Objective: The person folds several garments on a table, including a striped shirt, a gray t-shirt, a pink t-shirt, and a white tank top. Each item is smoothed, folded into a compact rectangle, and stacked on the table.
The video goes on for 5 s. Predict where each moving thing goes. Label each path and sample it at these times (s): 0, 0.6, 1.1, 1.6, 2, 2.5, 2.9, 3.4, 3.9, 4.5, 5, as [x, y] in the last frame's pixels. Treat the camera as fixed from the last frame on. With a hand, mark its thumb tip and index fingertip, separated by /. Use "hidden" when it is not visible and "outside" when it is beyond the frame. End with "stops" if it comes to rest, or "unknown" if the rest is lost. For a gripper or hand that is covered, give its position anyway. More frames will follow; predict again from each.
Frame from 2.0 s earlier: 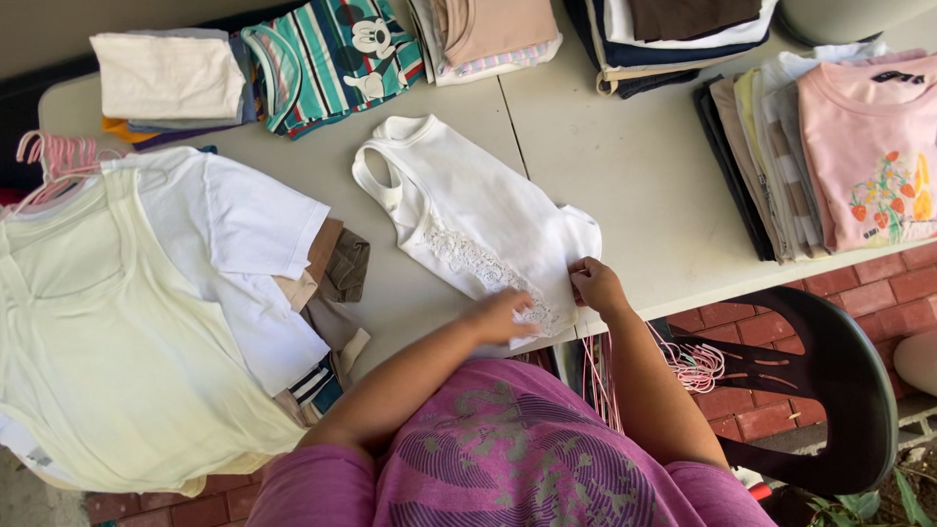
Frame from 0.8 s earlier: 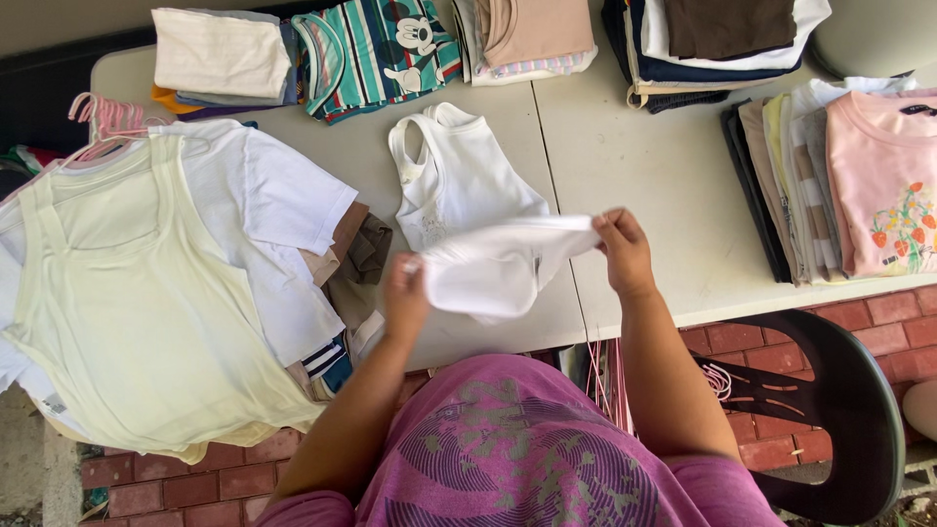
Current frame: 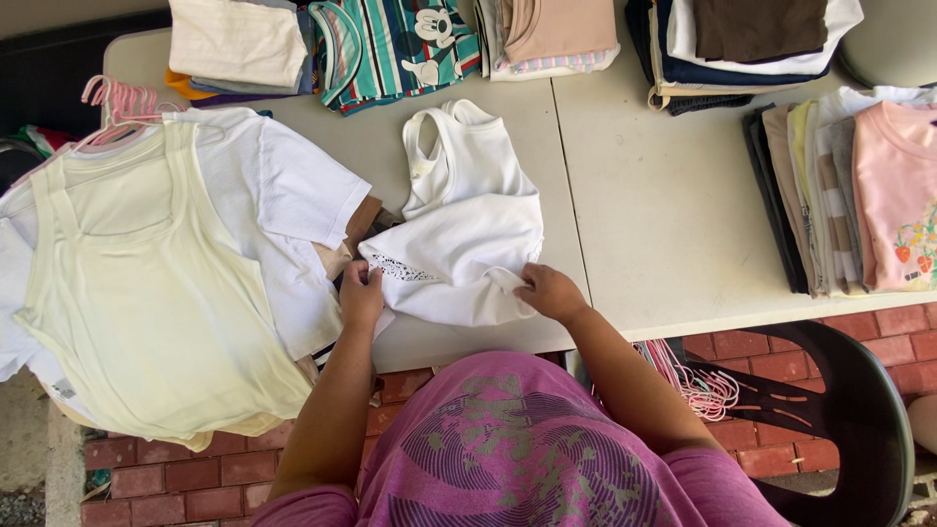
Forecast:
white lace-trimmed tank top: [461, 227] [564, 105] [602, 191] [702, 165] [643, 211] [524, 248] [514, 247] [515, 239] [541, 231] stops
left hand: [378, 269]/[368, 265] [177, 64]/[194, 41] [263, 74]/[271, 50] outside [467, 75]/[469, 60] [402, 170]/[398, 166] [416, 206]/[389, 194] [403, 201]/[388, 186] [442, 204]/[434, 209] [441, 185]/[418, 181] [440, 183]/[419, 182]
right hand: [523, 286]/[532, 277] outside outside outside [752, 407]/[734, 381] [498, 366]/[490, 346] [611, 235]/[614, 233] [595, 177]/[604, 167] [624, 191]/[628, 186] [618, 191]/[628, 188] [626, 184]/[635, 190]

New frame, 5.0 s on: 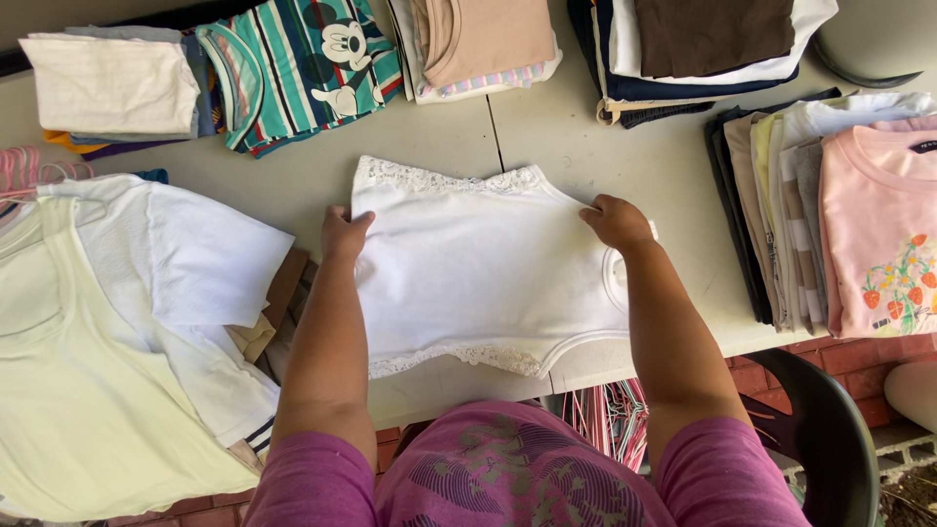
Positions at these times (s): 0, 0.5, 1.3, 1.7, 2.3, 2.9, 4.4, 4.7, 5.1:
white lace-trimmed tank top: [486, 266] [497, 176] [495, 274] [498, 283] [493, 281] [505, 286] [507, 297] [510, 304] [502, 305]
left hand: [372, 215]/[350, 211] [278, 145]/[276, 126] [360, 343]/[346, 337] [367, 336]/[347, 311] [365, 329]/[353, 309] [365, 248]/[350, 230] [381, 314]/[350, 310] [371, 307]/[350, 308] [355, 308]/[357, 297]
right hand: [581, 212]/[593, 214] [687, 162]/[703, 157] [569, 328]/[589, 311] [543, 306]/[558, 309] [535, 293]/[553, 298] [540, 220]/[553, 195] [632, 256]/[618, 233] [663, 292]/[670, 271] [539, 278]/[537, 249]

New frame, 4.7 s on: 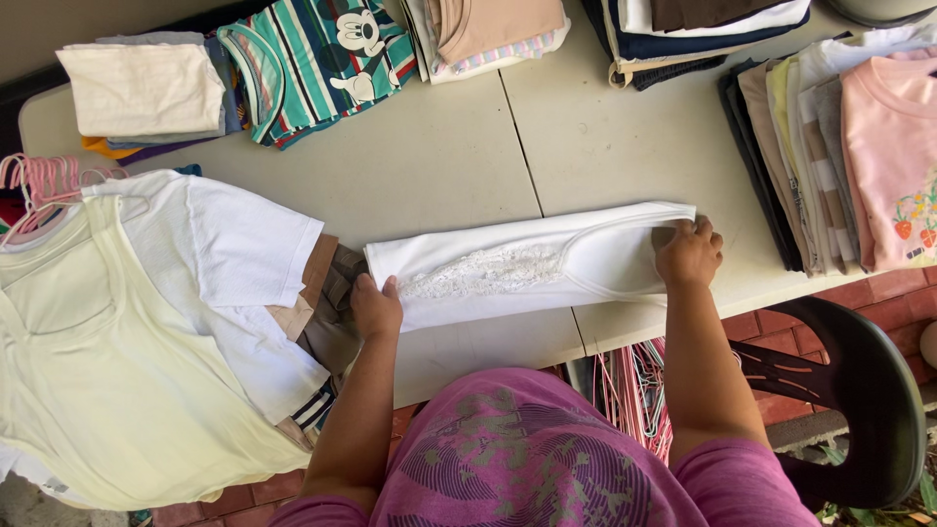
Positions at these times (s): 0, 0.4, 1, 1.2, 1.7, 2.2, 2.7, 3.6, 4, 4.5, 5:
white lace-trimmed tank top: [527, 263] [520, 266] [548, 265] [569, 260] [580, 251] [578, 253] [634, 238] [611, 265] [735, 220] outside outside
left hand: [395, 278]/[375, 281] [381, 277]/[381, 270] [484, 260]/[466, 218] [602, 259]/[576, 217] [549, 256]/[544, 225] [524, 262]/[495, 233] [564, 258]/[579, 248] [564, 251]/[555, 241] [675, 190]/[683, 143] outside outside
right hand: [676, 239]/[681, 219] [553, 233]/[549, 205] [545, 269]/[541, 252] [650, 240]/[601, 241] [632, 233]/[646, 211] [648, 237]/[663, 211] [592, 254]/[605, 228] [685, 276]/[683, 271] [803, 270]/[817, 257] outside outside

